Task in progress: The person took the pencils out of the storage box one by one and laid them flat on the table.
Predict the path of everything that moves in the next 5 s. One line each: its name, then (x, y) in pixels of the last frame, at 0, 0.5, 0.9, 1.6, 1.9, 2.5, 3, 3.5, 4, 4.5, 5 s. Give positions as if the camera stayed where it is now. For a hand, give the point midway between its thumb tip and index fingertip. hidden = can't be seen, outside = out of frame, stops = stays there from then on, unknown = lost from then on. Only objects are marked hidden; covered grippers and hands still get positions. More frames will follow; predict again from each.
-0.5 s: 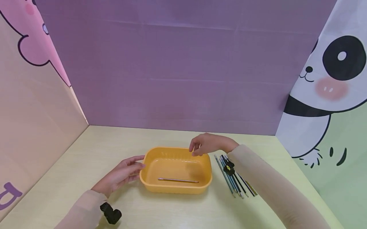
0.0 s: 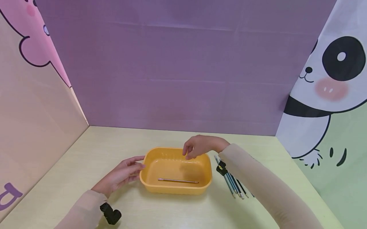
yellow pencil with eraser: (178, 181) (178, 181) (178, 181) (178, 181) (179, 181) (178, 182) (179, 180) (181, 176) (182, 173) (185, 170) (192, 166)
right hand: (180, 157) (172, 163) (167, 170) (166, 179) (167, 179) (168, 181) (170, 179) (170, 175) (171, 172) (174, 169) (179, 166)

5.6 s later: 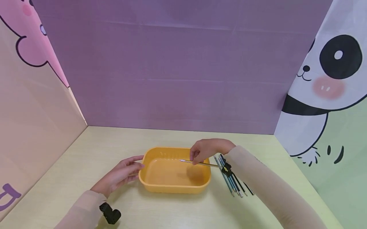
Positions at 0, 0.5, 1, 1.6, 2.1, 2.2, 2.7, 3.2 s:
yellow pencil with eraser: (201, 163) (213, 163) (226, 165) (242, 169) (248, 173) (249, 173) (248, 174) (246, 177)
right hand: (188, 162) (199, 160) (212, 161) (226, 161) (234, 166) stops

